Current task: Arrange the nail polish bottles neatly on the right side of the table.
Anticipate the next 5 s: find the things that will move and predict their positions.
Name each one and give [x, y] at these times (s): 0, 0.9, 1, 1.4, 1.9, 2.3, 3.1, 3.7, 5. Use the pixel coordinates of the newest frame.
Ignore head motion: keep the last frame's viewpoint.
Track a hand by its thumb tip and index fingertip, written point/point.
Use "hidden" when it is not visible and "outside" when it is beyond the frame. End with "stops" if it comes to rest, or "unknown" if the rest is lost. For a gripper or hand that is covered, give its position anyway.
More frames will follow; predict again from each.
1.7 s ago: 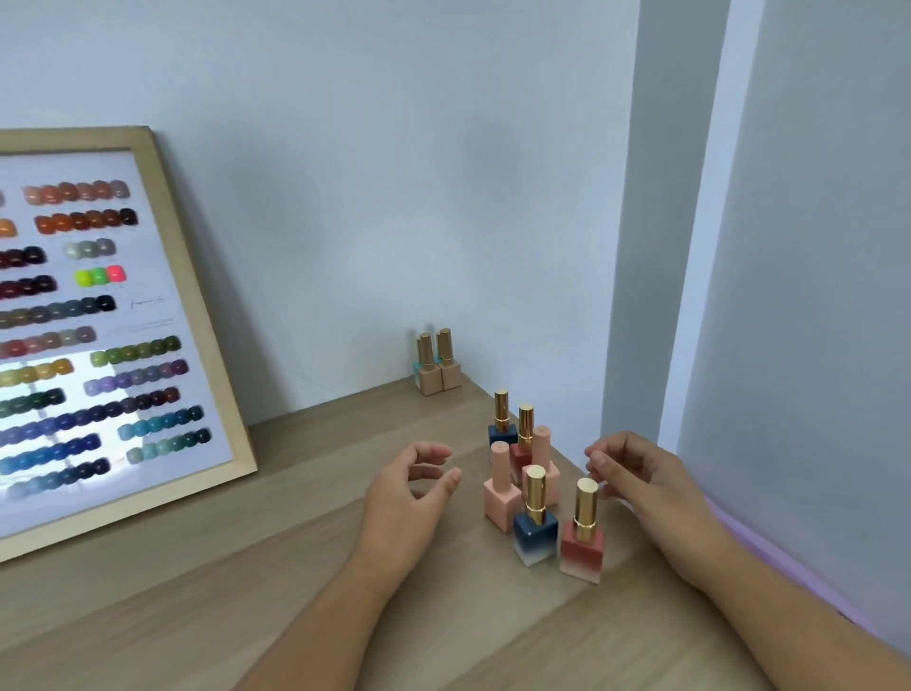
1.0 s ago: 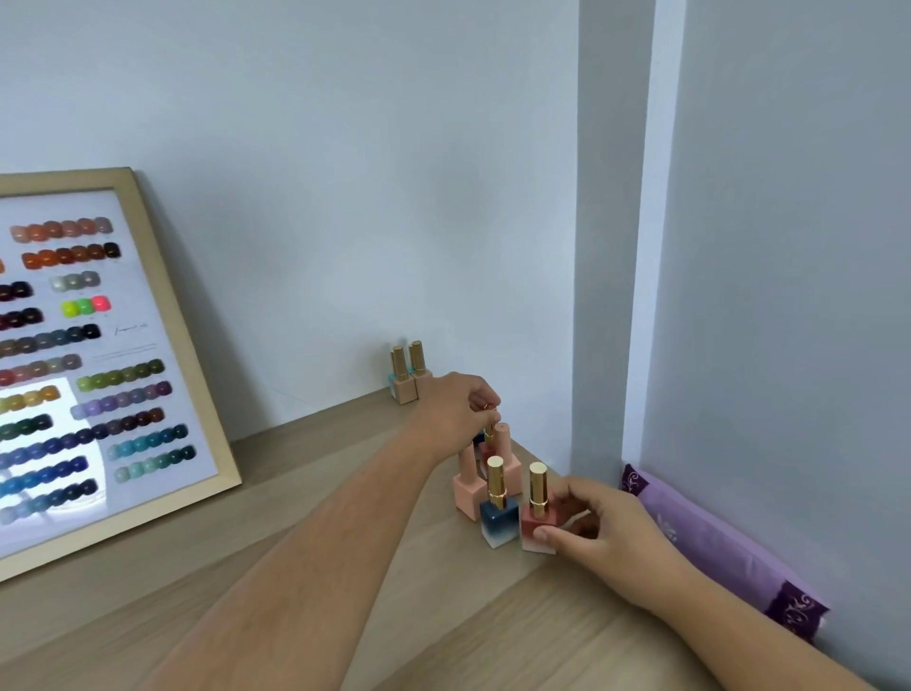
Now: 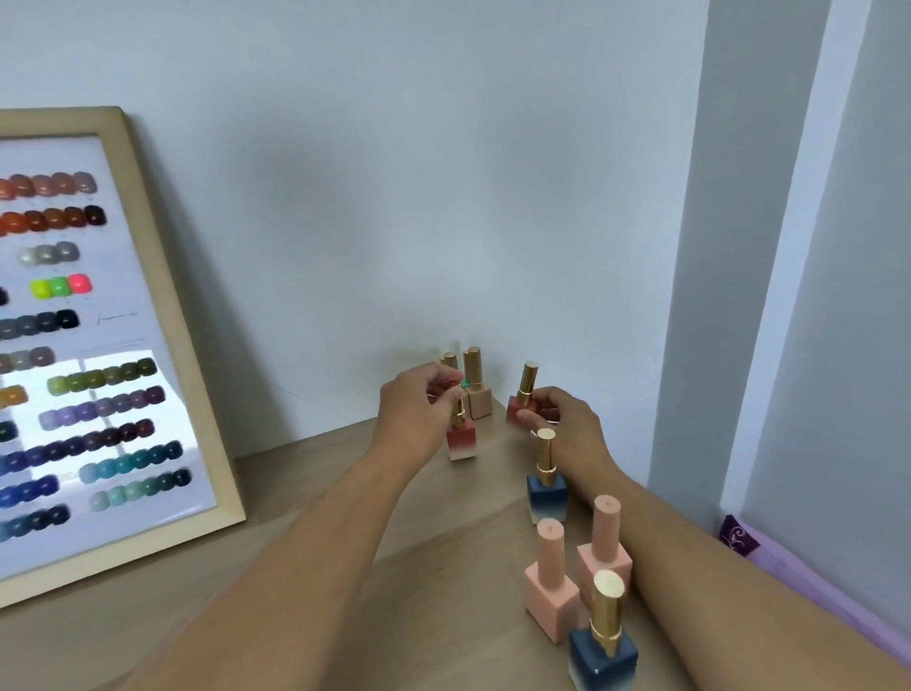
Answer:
red nail polish bottle with gold cap: [460, 432] [462, 408] [461, 408] [461, 405] [456, 399] [449, 401] stops
red nail polish bottle with gold cap: [522, 400] [485, 403] [484, 404] [483, 400] [477, 395] [471, 404] stops
pink nail polish bottle: [551, 587] [551, 587] [551, 587] [551, 587] [551, 587] [551, 587] [558, 581] [449, 432] [463, 402]
pink nail polish bottle: [604, 556] [604, 556] [604, 556] [604, 556] [604, 556] [604, 556] [600, 534] [539, 404] [486, 398]
left hand: [455, 387]/[464, 377] [467, 419]/[447, 408] [467, 417]/[445, 408] [467, 412]/[445, 402] [464, 407]/[440, 396] [451, 451]/[427, 429] [563, 633]/[560, 582] [454, 448]/[448, 435] [469, 417]/[447, 407]
right hand: [520, 412]/[519, 403] [493, 409]/[498, 381] [492, 408]/[496, 381] [492, 405]/[490, 381] [487, 399]/[488, 376] [548, 420]/[543, 405] [600, 567]/[577, 550] [535, 407]/[533, 396] [492, 403]/[493, 382]

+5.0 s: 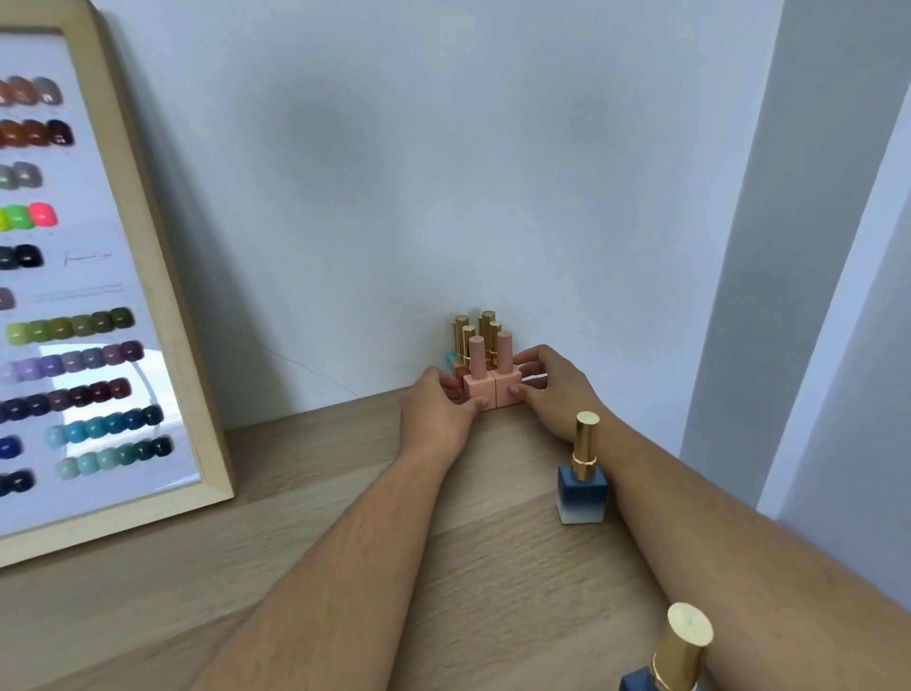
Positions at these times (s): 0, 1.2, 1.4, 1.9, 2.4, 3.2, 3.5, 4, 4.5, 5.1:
blue nail polish bottle with gold cap: [672, 665] [651, 683] [610, 640] [477, 408] [490, 397] [483, 387] [484, 385] [485, 386] [486, 385] [447, 404]
blue nail polish bottle with gold cap: [582, 480] [580, 488] [591, 473] [540, 395] [521, 395] [511, 383] [511, 380] [511, 381] [513, 380] [479, 397]
left hand: [486, 397]/[462, 384] outside/[652, 665] [627, 688]/[615, 629] [486, 425]/[475, 413] [497, 409]/[480, 395] [491, 398]/[467, 388] [493, 396]/[469, 388] [493, 395]/[467, 386] [492, 395]/[472, 391] [323, 553]/[298, 542]
right hand: [511, 383]/[514, 360] [586, 500]/[583, 468] [597, 483]/[593, 458] [544, 402]/[543, 382] [528, 397]/[522, 379] [518, 389]/[514, 362] [520, 388]/[516, 360] [518, 387]/[514, 359] [514, 389]/[518, 363] [444, 511]/[438, 485]

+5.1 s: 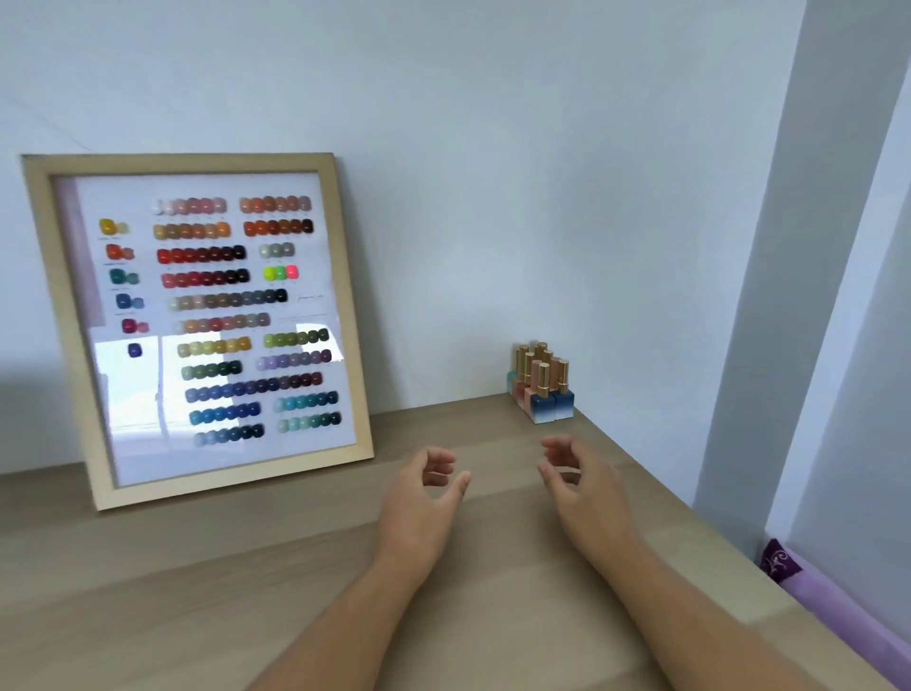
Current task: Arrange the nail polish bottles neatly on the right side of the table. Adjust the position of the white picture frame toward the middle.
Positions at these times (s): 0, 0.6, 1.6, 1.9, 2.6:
left hand: [469, 477]/[459, 466] outside outside outside outside
right hand: [537, 462]/[536, 445] [8, 655]/[14, 616] outside outside [29, 459]/[38, 429]

